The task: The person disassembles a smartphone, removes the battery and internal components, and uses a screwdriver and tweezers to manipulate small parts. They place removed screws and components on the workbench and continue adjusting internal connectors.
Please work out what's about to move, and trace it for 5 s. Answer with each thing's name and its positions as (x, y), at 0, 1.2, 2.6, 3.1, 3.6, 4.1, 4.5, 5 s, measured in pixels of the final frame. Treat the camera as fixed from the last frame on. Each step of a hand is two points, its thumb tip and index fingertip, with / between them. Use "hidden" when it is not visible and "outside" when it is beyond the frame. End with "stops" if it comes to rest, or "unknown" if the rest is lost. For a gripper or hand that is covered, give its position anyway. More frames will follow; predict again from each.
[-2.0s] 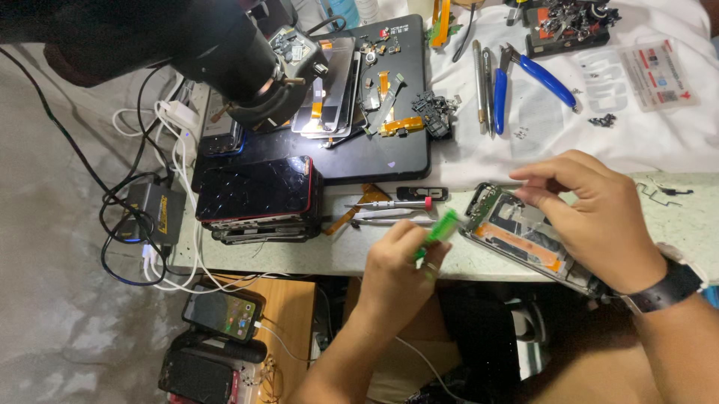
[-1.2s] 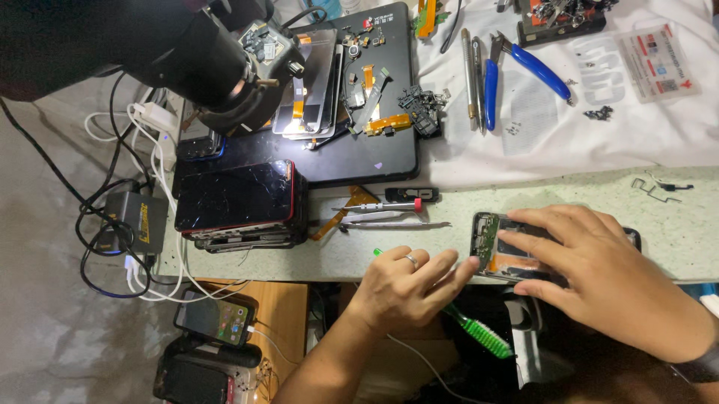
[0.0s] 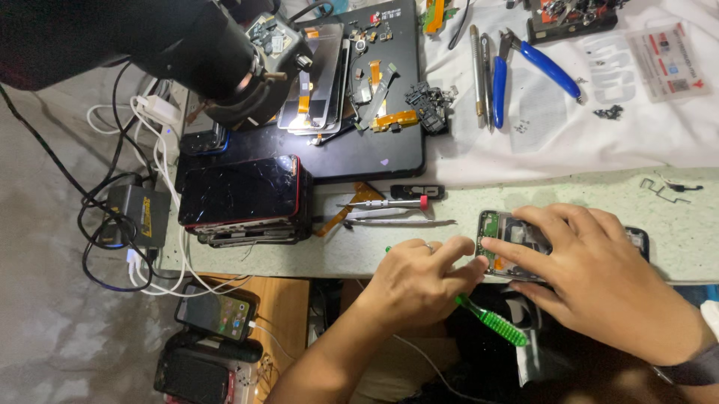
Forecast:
green toothbrush: (464, 302) (407, 281) (469, 53) (451, 83) stops
opened smartphone frame: (550, 247) (538, 246) (532, 242) (515, 237) (508, 233) (514, 253) (494, 297) (445, 262)
left hand: (468, 273)/(477, 265) (426, 238)/(425, 225) (471, 96)/(471, 84) (444, 268)/(460, 253) (446, 265)/(463, 239) (453, 268)/(469, 240) (475, 274)/(461, 237) (447, 241)/(472, 217)
right hand: (521, 288)/(488, 240) (499, 287)/(478, 238) (494, 283)/(476, 238) (482, 253)/(471, 229) (482, 251)/(471, 228) (486, 253)/(478, 228) (500, 268)/(489, 238) (504, 261)/(499, 239)

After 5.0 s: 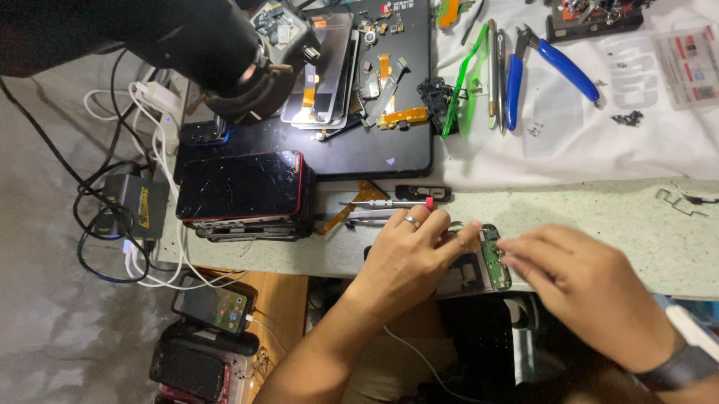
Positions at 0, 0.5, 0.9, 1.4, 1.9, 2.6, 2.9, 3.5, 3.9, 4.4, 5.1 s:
left hand: (451, 243)/(479, 219) (460, 250)/(473, 223) (466, 244)/(476, 223) (459, 246)/(469, 228) (478, 240)/(465, 223) (475, 217)/(469, 217) (478, 238)/(475, 233) (477, 245)/(483, 236) (475, 249)/(484, 238) (469, 248)/(483, 236) (368, 248)/(386, 228)
right hand: (510, 266)/(506, 243) (500, 239)/(497, 222) (513, 246)/(493, 228) (516, 253)/(493, 226) (513, 248)/(498, 230) (506, 241)/(510, 228) (505, 239)/(509, 227) (504, 242)/(503, 227) (515, 247)/(503, 232) (526, 252)/(501, 231) (511, 245)/(502, 228)

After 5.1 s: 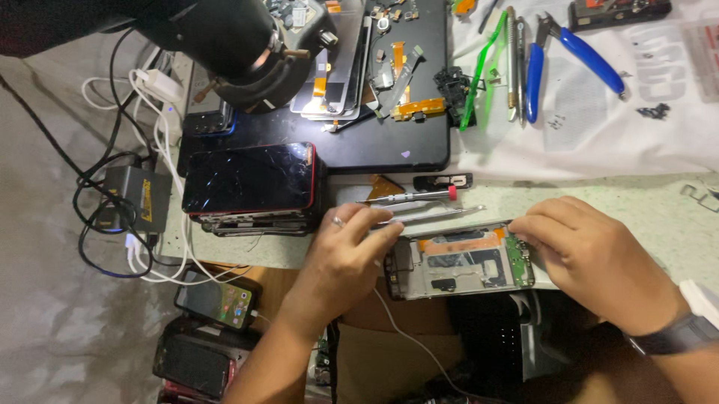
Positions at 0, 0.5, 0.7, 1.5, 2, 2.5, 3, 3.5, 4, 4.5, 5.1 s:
opened smartphone frame: (458, 261) (456, 262) (456, 261) (461, 262) (458, 260) (460, 261) (459, 262) (460, 263) (460, 259) (470, 259) (559, 223)
left hand: (379, 243)/(399, 223) (379, 217)/(393, 196) (374, 213)/(390, 193) (430, 263)/(437, 251) (430, 261)/(438, 247) (434, 263)/(438, 249) (431, 261)/(438, 249) (432, 260)/(432, 251) (430, 261)/(439, 250) (445, 243)/(448, 226) (519, 259)/(509, 218)
right hand: (527, 242)/(519, 224) (535, 244)/(516, 226) (537, 249)/(515, 228) (537, 252)/(517, 229) (529, 241)/(516, 224) (529, 247)/(513, 224) (528, 250)/(511, 227) (585, 219)/(600, 233) (541, 278)/(526, 253) (554, 251)/(558, 235) (623, 197)/(611, 191)

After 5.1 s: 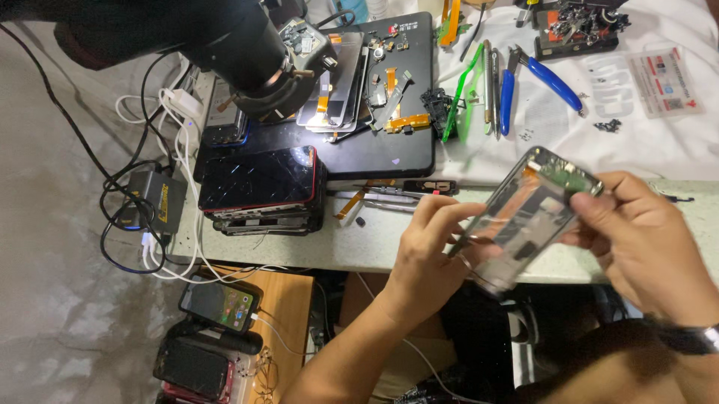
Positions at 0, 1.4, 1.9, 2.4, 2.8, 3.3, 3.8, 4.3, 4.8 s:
opened smartphone frame: (528, 219) (563, 234) (563, 234) (564, 233) (558, 231) stops
black speaker module: (430, 186) hidden hidden (477, 186) (469, 172) (478, 223) (491, 224) stops
left hand: (492, 248)/(481, 211) (450, 196)/(446, 196) (462, 205)/(473, 184) (464, 208)/(472, 191) (459, 192)/(479, 173) (471, 210)/(480, 199) (483, 206)/(500, 190) (493, 211)/(506, 196) (492, 206)/(504, 193)
right hand: (586, 198)/(576, 193) (482, 257)/(487, 222) (494, 260)/(495, 235) (497, 264)/(503, 242) (515, 246)/(514, 223) (511, 258)/(514, 225) (513, 261)/(512, 226) (514, 260)/(517, 230) (516, 259)/(518, 231)

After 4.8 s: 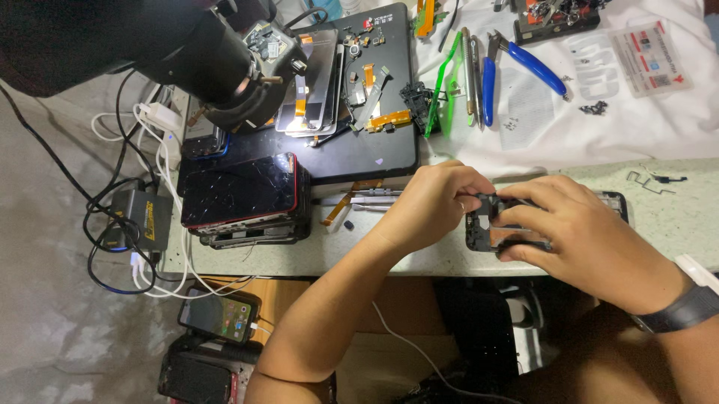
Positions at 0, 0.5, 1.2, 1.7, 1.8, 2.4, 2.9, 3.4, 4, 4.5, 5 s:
black speaker module: (481, 222) (480, 221) (478, 225) (475, 223) (476, 223) (478, 225) (472, 220) (478, 214) (475, 213) stops
left hand: (477, 203)/(488, 189) (472, 200)/(483, 188) (467, 204)/(486, 197) (458, 251)/(463, 232) (455, 251)/(463, 234) (449, 250)/(462, 241) (464, 261)/(465, 257) (472, 262)/(472, 256) (486, 260)/(483, 257) (481, 261)/(482, 254) (471, 260)/(475, 250)
right hand: (504, 257)/(504, 228) (506, 257)/(503, 227) (505, 263)/(488, 242) (501, 260)/(487, 238) (498, 259)/(486, 238) (506, 260)/(481, 226) (496, 265)/(482, 232) (497, 257)/(490, 227) (499, 261)/(487, 227) (490, 268)/(477, 221) (488, 261)/(480, 219)

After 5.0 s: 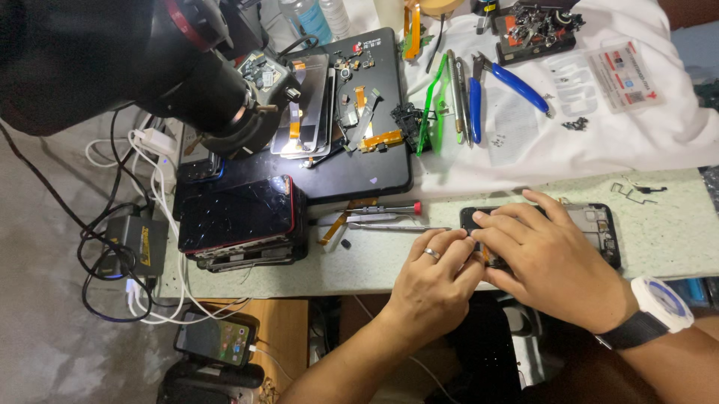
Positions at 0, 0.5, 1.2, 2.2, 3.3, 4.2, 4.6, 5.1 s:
black speaker module: (471, 222) (471, 223) (473, 225) (473, 229) (474, 231) (474, 238) stops
left hand: (472, 272)/(476, 261) (471, 271)/(475, 259) (472, 271)/(477, 262) (471, 270)/(479, 255) (473, 271)/(477, 261) (458, 279)/(469, 271) (353, 258)/(352, 249) (384, 228)/(392, 203)
right hand: (489, 272)/(479, 231) (487, 270)/(469, 232) (489, 269)/(478, 234) (487, 264)/(479, 234) (494, 276)/(482, 234) (487, 273)/(483, 238) stops

